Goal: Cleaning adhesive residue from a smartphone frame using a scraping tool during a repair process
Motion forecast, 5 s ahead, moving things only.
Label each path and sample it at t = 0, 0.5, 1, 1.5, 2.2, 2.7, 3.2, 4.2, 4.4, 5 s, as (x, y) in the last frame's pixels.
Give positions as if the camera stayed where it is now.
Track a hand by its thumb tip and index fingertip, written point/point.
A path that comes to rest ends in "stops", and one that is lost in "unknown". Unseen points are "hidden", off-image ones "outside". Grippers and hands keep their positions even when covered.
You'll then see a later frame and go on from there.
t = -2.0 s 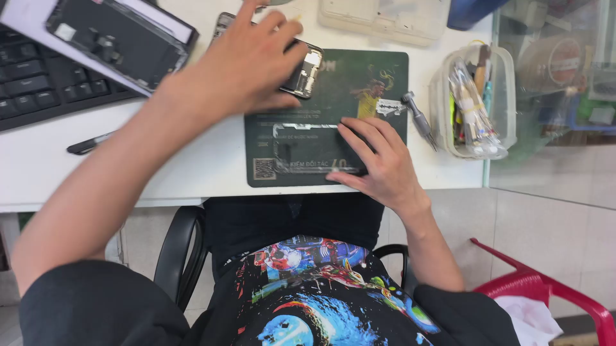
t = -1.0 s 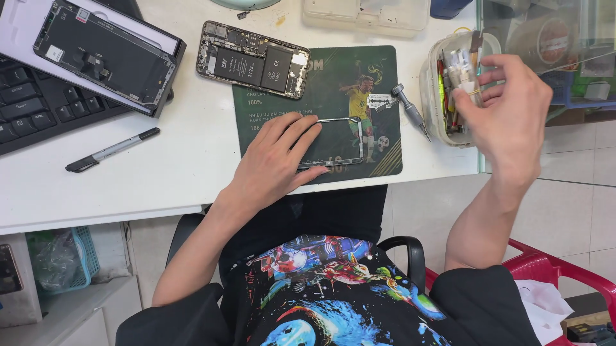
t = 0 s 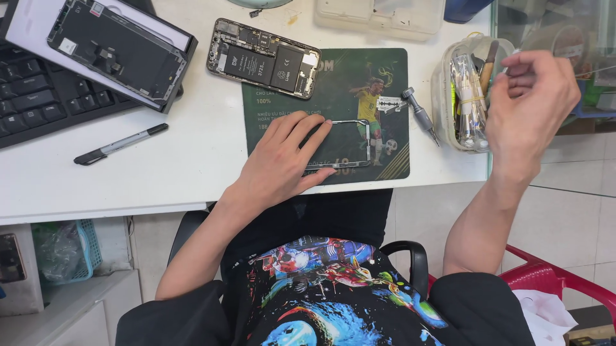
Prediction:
silver scraping knife: (502, 75) (488, 166) (417, 136) (411, 139) (424, 139) (417, 130) (414, 128) (417, 128) (417, 135) (417, 136)
right hand: (508, 77)/(504, 66) (492, 173)/(503, 120) (389, 129)/(388, 124) (395, 134)/(410, 127) (416, 134)/(476, 123) (404, 124)/(451, 118) (402, 123)/(446, 118) (409, 123)/(451, 118) (407, 127)/(450, 129) (406, 128)/(446, 131)

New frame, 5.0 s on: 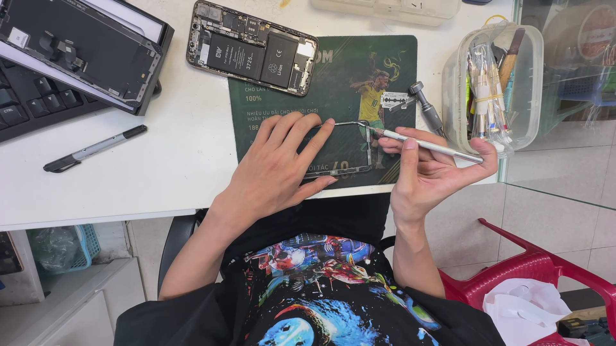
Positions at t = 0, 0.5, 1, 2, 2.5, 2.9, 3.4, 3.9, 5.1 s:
silver scraping knife: (426, 145) (415, 163) (416, 161) (415, 160) (410, 160) (409, 156) (410, 157) (408, 157) (397, 158)
left hand: (336, 177)/(330, 122) (317, 181)/(309, 172) (303, 171)/(320, 172) (306, 171)/(326, 171) stops
right hand: (414, 134)/(461, 141) (402, 159)/(467, 137) (402, 156)/(459, 137) (403, 156)/(455, 134) (394, 158)/(438, 144) (395, 155)/(437, 141) (396, 156)/(437, 141) (395, 156)/(436, 144) (384, 158)/(423, 152)

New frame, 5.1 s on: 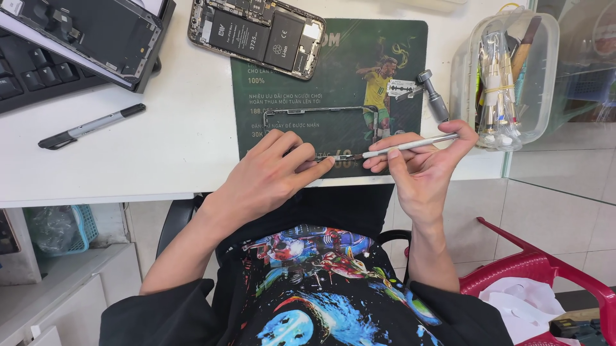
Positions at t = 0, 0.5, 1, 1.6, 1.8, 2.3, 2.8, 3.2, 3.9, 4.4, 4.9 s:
phone screen bezel frame: (321, 133) (321, 134) (319, 135) (318, 135) (319, 135) (315, 136) (320, 137) (308, 151) (341, 136) (340, 146) (272, 228)
silver scraping knife: (404, 146) (396, 146) (379, 151) (371, 150) (370, 149) (366, 150) (350, 154) (473, 150) (422, 100) (421, 97) (415, 101)
earpiece speaker flex cable: hidden hidden hidden hidden hidden (276, 138) (275, 146) (269, 153) (301, 123) (322, 104) (251, 173)
left hand: (310, 157)/(331, 157) (309, 157)/(330, 159) (312, 159)/(306, 159) (314, 160)/(305, 161) (314, 163)/(306, 158) (288, 160)/(284, 165) (288, 183)/(294, 162) (273, 171)/(281, 173) (324, 106)/(338, 93) (353, 199)/(349, 173) (262, 258)/(277, 254)
right hand: (391, 146)/(431, 140) (381, 144)/(422, 137) (367, 149)/(406, 144) (360, 149)/(398, 142) (358, 149)/(397, 139) (356, 148)/(394, 138) (340, 151)/(378, 144) (443, 129)/(507, 101) (416, 90)/(429, 69) (414, 94)/(399, 76) (351, 245)/(321, 229)

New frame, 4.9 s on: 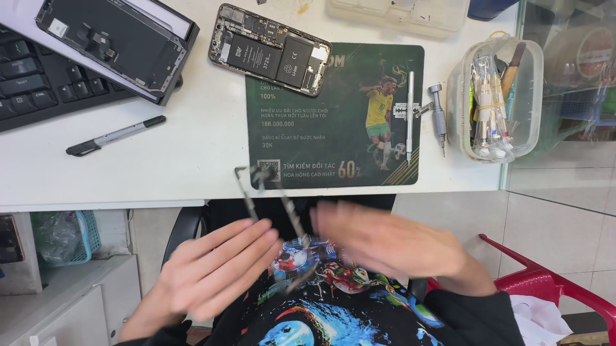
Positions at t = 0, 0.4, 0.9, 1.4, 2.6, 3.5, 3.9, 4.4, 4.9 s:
phone screen bezel frame: (277, 229) (336, 190) (340, 153) (337, 159) stops
silver scraping knife: (410, 115) (412, 117) (429, 113) (427, 96) stops
grey precision screwdriver: (438, 117) (438, 117) (438, 117) (438, 117) (438, 100) (358, 81) (358, 82) (352, 88) (338, 100)
earpiece speaker flex cable: (260, 177) (325, 140) (348, 113) (343, 118) stops
double-edge razor blade: (405, 111) (404, 111) (417, 109) stops
left hand: (268, 256)/(281, 254) (326, 221)/(337, 223) (302, 182)/(325, 176) (331, 174)/(329, 157) (327, 170)/(328, 149) (323, 169)/(332, 136) stops
right hand: (352, 250)/(323, 234) (383, 138)/(384, 128) (405, 135)/(398, 123) (501, 133)/(503, 119) (439, 92)/(456, 110) (348, 90)/(369, 47) (350, 90)/(369, 48) (348, 95)/(365, 56) (331, 97)/(350, 93)

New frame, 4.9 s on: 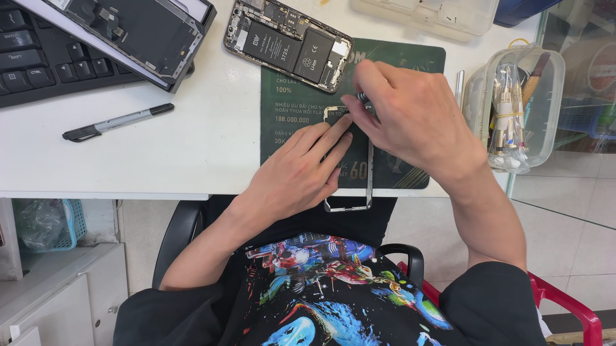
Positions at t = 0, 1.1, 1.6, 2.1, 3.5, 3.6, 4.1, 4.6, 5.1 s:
grey precision screwdriver: (364, 99) (365, 102) (380, 91) (413, 88) (459, 134) (459, 134) (465, 139) (392, 118) (390, 128)
left hand: (336, 168)/(348, 136) (336, 169)/(345, 136) (338, 168)/(345, 139) (358, 130)/(349, 107) unknown
right hand: (352, 95)/(374, 92) (390, 110)/(342, 77) (377, 96)/(371, 71) (411, 92)/(436, 47) (440, 132)/(487, 116) (439, 132)/(485, 116) (449, 136)/(503, 117) (376, 122)/(379, 103) (377, 124)/(373, 117)

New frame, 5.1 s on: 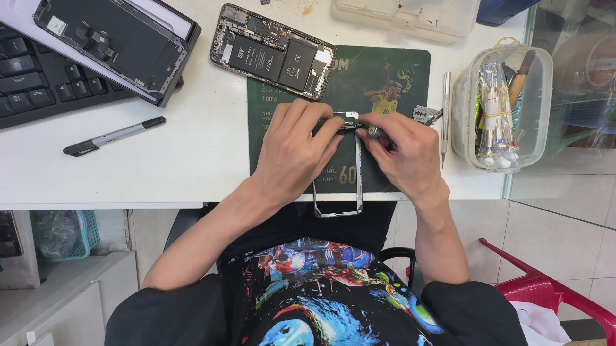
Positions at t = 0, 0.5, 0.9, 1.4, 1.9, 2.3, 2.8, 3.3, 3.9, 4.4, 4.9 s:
grey precision screwdriver: (374, 132) (383, 178) (393, 194) (392, 211) (396, 204) (398, 198) (388, 207) (385, 203) (405, 183) (406, 181) (433, 147)
earpiece speaker flex cable: (347, 125) (350, 159) (356, 178) (358, 187) (353, 188) (352, 180) (348, 188) (346, 189) (363, 167) (363, 165) (384, 144)
left hand: (335, 131)/(338, 123) (348, 166)/(347, 131) (347, 174)/(351, 166) (351, 172)/(351, 165) (338, 202)/(336, 200) (334, 188)/(335, 184) (339, 189)/(344, 185) (336, 184)/(332, 188) (371, 94)/(357, 98) unknown
right hand: (365, 128)/(359, 121) (372, 153)/(367, 163) (374, 169)/(375, 178) (377, 183)/(377, 194) (371, 185)/(375, 190) (367, 181)/(372, 184) (362, 189)/(365, 194) (360, 184)/(361, 190) (376, 170)/(384, 168) (378, 168)/(383, 168) (400, 148)/(404, 145)

